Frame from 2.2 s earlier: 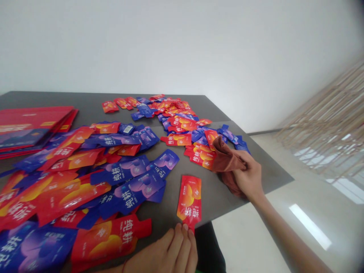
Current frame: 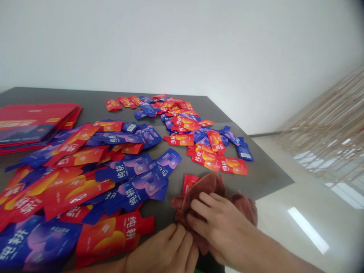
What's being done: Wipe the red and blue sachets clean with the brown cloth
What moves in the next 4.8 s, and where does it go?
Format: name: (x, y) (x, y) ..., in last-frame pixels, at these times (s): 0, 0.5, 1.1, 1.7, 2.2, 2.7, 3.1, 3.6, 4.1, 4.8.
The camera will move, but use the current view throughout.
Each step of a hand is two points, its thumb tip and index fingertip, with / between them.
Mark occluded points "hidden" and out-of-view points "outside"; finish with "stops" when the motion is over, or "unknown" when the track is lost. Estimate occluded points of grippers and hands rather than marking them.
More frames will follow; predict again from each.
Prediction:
brown cloth: (207, 199) (202, 187) (217, 159) (217, 158) (218, 160) (217, 159) (217, 160) (217, 160) (216, 159) (214, 160)
red sachet: (190, 185) (191, 208) (191, 199) (194, 207) (194, 201) (178, 207) (174, 213) (109, 147) (83, 150) (79, 146)
left hand: (190, 249)/(189, 246) (190, 251)/(195, 234) (196, 249)/(190, 237) (200, 189)/(190, 179) (203, 194)/(196, 182) (192, 167)/(179, 179) (185, 170)/(173, 182) (130, 137)/(123, 130) (118, 135)/(117, 127) (146, 124)/(144, 116)
right hand: (194, 239)/(187, 225) (200, 198)/(189, 192) (222, 152)/(218, 145) (223, 152)/(220, 146) (223, 154)/(220, 147) (222, 153)/(220, 146) (223, 154)/(219, 146) (221, 154)/(218, 147) stops

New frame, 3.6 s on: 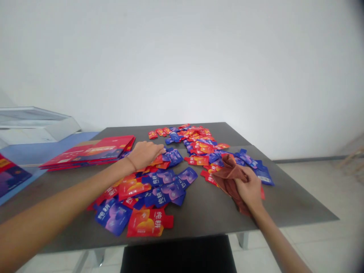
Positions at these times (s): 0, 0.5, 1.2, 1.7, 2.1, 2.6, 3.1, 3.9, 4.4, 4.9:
red sachet: (151, 162) (137, 163) (136, 161) stops
red sachet: hidden hidden hidden hidden hidden hidden (205, 178) (208, 205) (214, 212) (215, 212)
left hand: (163, 156)/(159, 151) (155, 154)/(155, 149) (173, 147)/(172, 141) (193, 143)/(193, 137) (192, 141)/(191, 135) (193, 136)/(193, 129) (200, 169)/(197, 163) (192, 203)/(193, 195) (199, 236)/(196, 228) (204, 253)/(211, 240)

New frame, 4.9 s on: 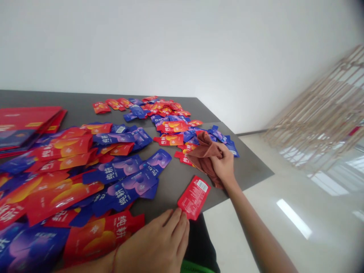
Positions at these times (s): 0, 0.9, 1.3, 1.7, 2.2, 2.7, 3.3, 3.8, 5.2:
brown cloth: (206, 155) (207, 156) (206, 155) (207, 155) (207, 155) (207, 156) (211, 155) (189, 186) (197, 166)
red sachet: (193, 197) (181, 192) (181, 193) (182, 192) (180, 190) (181, 190) (180, 190) (175, 208) (179, 194)
left hand: (186, 248)/(190, 227) (177, 242)/(179, 221) (175, 242)/(180, 221) (174, 244)/(180, 223) (177, 239)/(180, 219) (176, 238)/(181, 220) (175, 240)/(181, 220) stops
right hand: (210, 153)/(208, 145) (212, 152)/(209, 146) (211, 152)/(209, 145) (211, 152)/(209, 145) (211, 152)/(209, 145) (212, 153)/(209, 145) (218, 155)/(215, 147) (186, 207)/(179, 200) (185, 178)/(183, 176)

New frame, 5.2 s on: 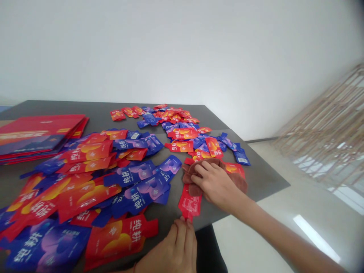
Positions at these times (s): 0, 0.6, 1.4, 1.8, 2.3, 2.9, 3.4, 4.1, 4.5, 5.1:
brown cloth: (208, 173) (227, 164) stops
left hand: (190, 249)/(193, 228) (190, 251)/(193, 229) (185, 248)/(190, 227) (187, 249)/(191, 229) (187, 245)/(191, 228) (185, 246)/(189, 229) (185, 245)/(190, 229) (186, 244)/(190, 229) (185, 245)/(189, 229) (186, 240)/(189, 226)
right hand: (196, 185)/(193, 182) (227, 161)/(223, 155) (228, 163)/(226, 157) stops

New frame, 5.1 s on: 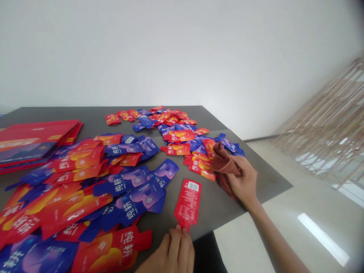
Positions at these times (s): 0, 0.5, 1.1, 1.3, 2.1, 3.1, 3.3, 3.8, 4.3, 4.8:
red sachet: (188, 202) (191, 199) (186, 190) (179, 193) (193, 201) stops
left hand: (183, 251)/(187, 235) (179, 226)/(188, 234) (179, 231)/(188, 221) (177, 230)/(182, 224) (181, 248)/(184, 240) (187, 253)/(194, 236) (185, 256)/(193, 237) (186, 255)/(193, 238) (186, 257)/(193, 239) (185, 253)/(192, 236)

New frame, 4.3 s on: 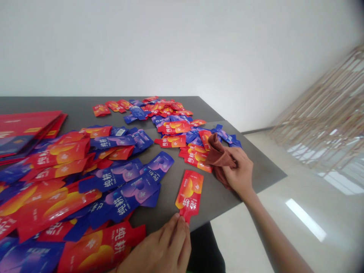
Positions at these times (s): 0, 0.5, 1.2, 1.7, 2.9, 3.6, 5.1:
brown cloth: (220, 158) (219, 157) (220, 158) (220, 158) (219, 158) (203, 166) (202, 186)
red sachet: (189, 193) (189, 193) (189, 194) (189, 194) (189, 193) (189, 195) (182, 210)
right hand: (221, 160)/(219, 151) (221, 160)/(219, 151) (221, 160)/(219, 151) (221, 160)/(219, 151) (221, 160)/(219, 151) (208, 176)/(197, 170) (193, 202)/(188, 198)

